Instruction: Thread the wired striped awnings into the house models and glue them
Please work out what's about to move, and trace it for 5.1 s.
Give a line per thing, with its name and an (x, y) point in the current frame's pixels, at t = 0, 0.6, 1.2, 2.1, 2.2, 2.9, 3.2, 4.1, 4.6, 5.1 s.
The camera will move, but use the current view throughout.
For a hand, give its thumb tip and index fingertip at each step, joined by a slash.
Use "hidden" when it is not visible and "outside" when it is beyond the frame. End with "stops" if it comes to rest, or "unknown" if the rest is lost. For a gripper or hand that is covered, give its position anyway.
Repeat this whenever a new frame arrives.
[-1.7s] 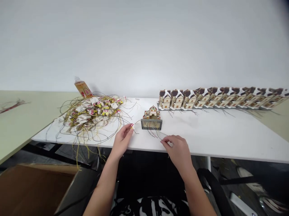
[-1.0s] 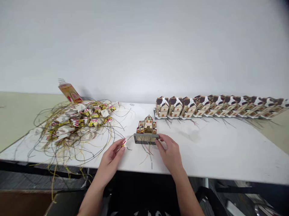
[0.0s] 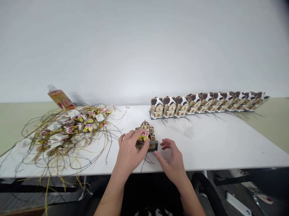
miniature house model: (148, 137) (149, 136) (155, 150) (154, 155) stops
wired striped awning: (144, 136) (147, 135) (153, 153) (155, 152) (147, 151) (142, 156) (144, 155) (146, 159) (146, 159) (149, 156)
translucent white glue bottle: (186, 128) (186, 128) (186, 128) (192, 129) (192, 128) (191, 146) (188, 143) (185, 140) (179, 140) (181, 140)
left hand: (146, 139)/(147, 131) (150, 137)/(149, 136) (158, 157)/(156, 150) (154, 155)/(154, 153) (149, 151)/(149, 149) (140, 159)/(141, 155) (142, 159)/(143, 155) (144, 163)/(145, 159) (143, 164)/(145, 160) (146, 160)/(147, 157)
right hand: (156, 151)/(162, 141) (156, 151)/(158, 142) (169, 163)/(166, 157) (189, 132)/(197, 127) (188, 130)/(192, 128) (181, 153)/(185, 150) (183, 146)/(191, 143) (178, 140)/(181, 139) (171, 141)/(174, 141) (178, 141)/(178, 138)

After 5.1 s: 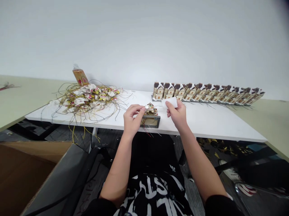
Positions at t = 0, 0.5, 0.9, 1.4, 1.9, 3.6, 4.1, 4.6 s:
wired striped awning: (147, 107) (149, 112) (152, 111) (153, 111) (152, 111) hidden hidden hidden
translucent white glue bottle: (171, 103) (180, 108) (176, 110) (171, 110) stops
left hand: (145, 109)/(146, 109) (151, 113)/(153, 115) (152, 118)/(153, 115) (150, 118)/(152, 112) (148, 120)/(152, 113) unknown
right hand: (168, 101)/(169, 103) (180, 108)/(181, 110) (175, 111)/(179, 110) (151, 119)/(154, 108) (147, 121)/(148, 112) (149, 110)/(153, 107) (155, 94)/(161, 92) unknown

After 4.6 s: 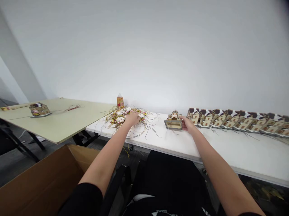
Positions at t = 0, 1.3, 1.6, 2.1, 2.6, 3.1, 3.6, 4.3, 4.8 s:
translucent white glue bottle: (195, 131) (195, 131) (195, 131) (195, 131) (195, 131) (195, 131) (195, 131) (195, 131) (204, 135)
wired striped awning: hidden (156, 83) (146, 79) (152, 89) (153, 97) (158, 110) (159, 112) (179, 126) (176, 127)
left hand: (140, 118)/(139, 114) (161, 88)/(160, 86) (151, 84)/(150, 81) (155, 93)/(156, 91) (156, 102)/(157, 99) (159, 114)/(161, 113) (161, 116)/(163, 114) (187, 128)/(180, 126) (182, 129)/(177, 126)

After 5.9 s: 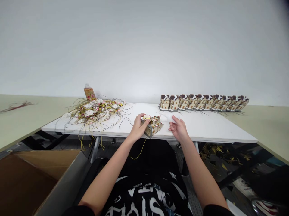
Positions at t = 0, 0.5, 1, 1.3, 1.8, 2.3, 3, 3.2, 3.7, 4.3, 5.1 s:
translucent white glue bottle: (173, 119) (174, 115) (171, 112) (169, 113) (170, 112) (170, 113) (180, 117) stops
wired striped awning: (146, 118) (147, 113) (148, 115) (148, 115) (148, 114) (148, 114) (151, 119) (150, 119) (151, 118) stops
left hand: (148, 119)/(145, 115) (149, 115)/(149, 112) (150, 117)/(150, 113) (150, 116)/(150, 113) (150, 116)/(150, 112) (149, 116)/(151, 113) (149, 120)/(152, 116) (149, 120)/(150, 119) (152, 122)/(151, 119) stops
right hand: (172, 116)/(174, 119) (172, 111)/(174, 116) (167, 111)/(170, 113) (166, 111)/(169, 112) (167, 110)/(169, 112) (167, 111)/(168, 112) (181, 112)/(183, 117) (181, 114)/(183, 117) (177, 115)/(179, 117) stops

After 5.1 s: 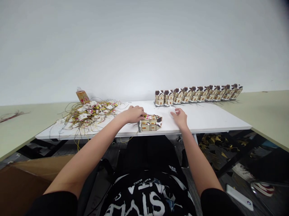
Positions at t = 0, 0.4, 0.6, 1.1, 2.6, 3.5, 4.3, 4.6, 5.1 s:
miniature house model: (150, 123) (150, 123) (150, 123) (150, 123) (150, 124) outside hidden hidden hidden
left hand: (145, 118)/(145, 118) (146, 117)/(146, 117) (146, 118)/(146, 119) (147, 116)/(148, 116) (150, 125)/(150, 112) (17, 213)/outside unknown
right hand: (171, 112)/(174, 111) (171, 112)/(174, 111) (171, 112)/(174, 111) (171, 113)/(174, 112) (155, 126)/(160, 112) (175, 139)/(182, 130) (156, 98)/(160, 97) (157, 99)/(164, 96) (160, 96)/(164, 97)

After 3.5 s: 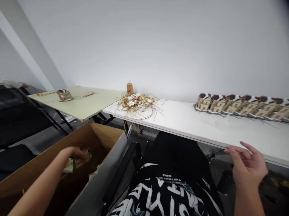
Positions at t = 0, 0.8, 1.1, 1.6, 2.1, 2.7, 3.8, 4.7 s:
miniature house model: (203, 103) (200, 101) (200, 101) (199, 102) (198, 105) (195, 114) stops
wired striped awning: hidden hidden hidden hidden (134, 55) (217, 55) (188, 76) (194, 100)
right hand: (229, 149)/(241, 143) (201, 99)/(207, 98) (201, 100)/(211, 99) (206, 97)/(211, 99) unknown

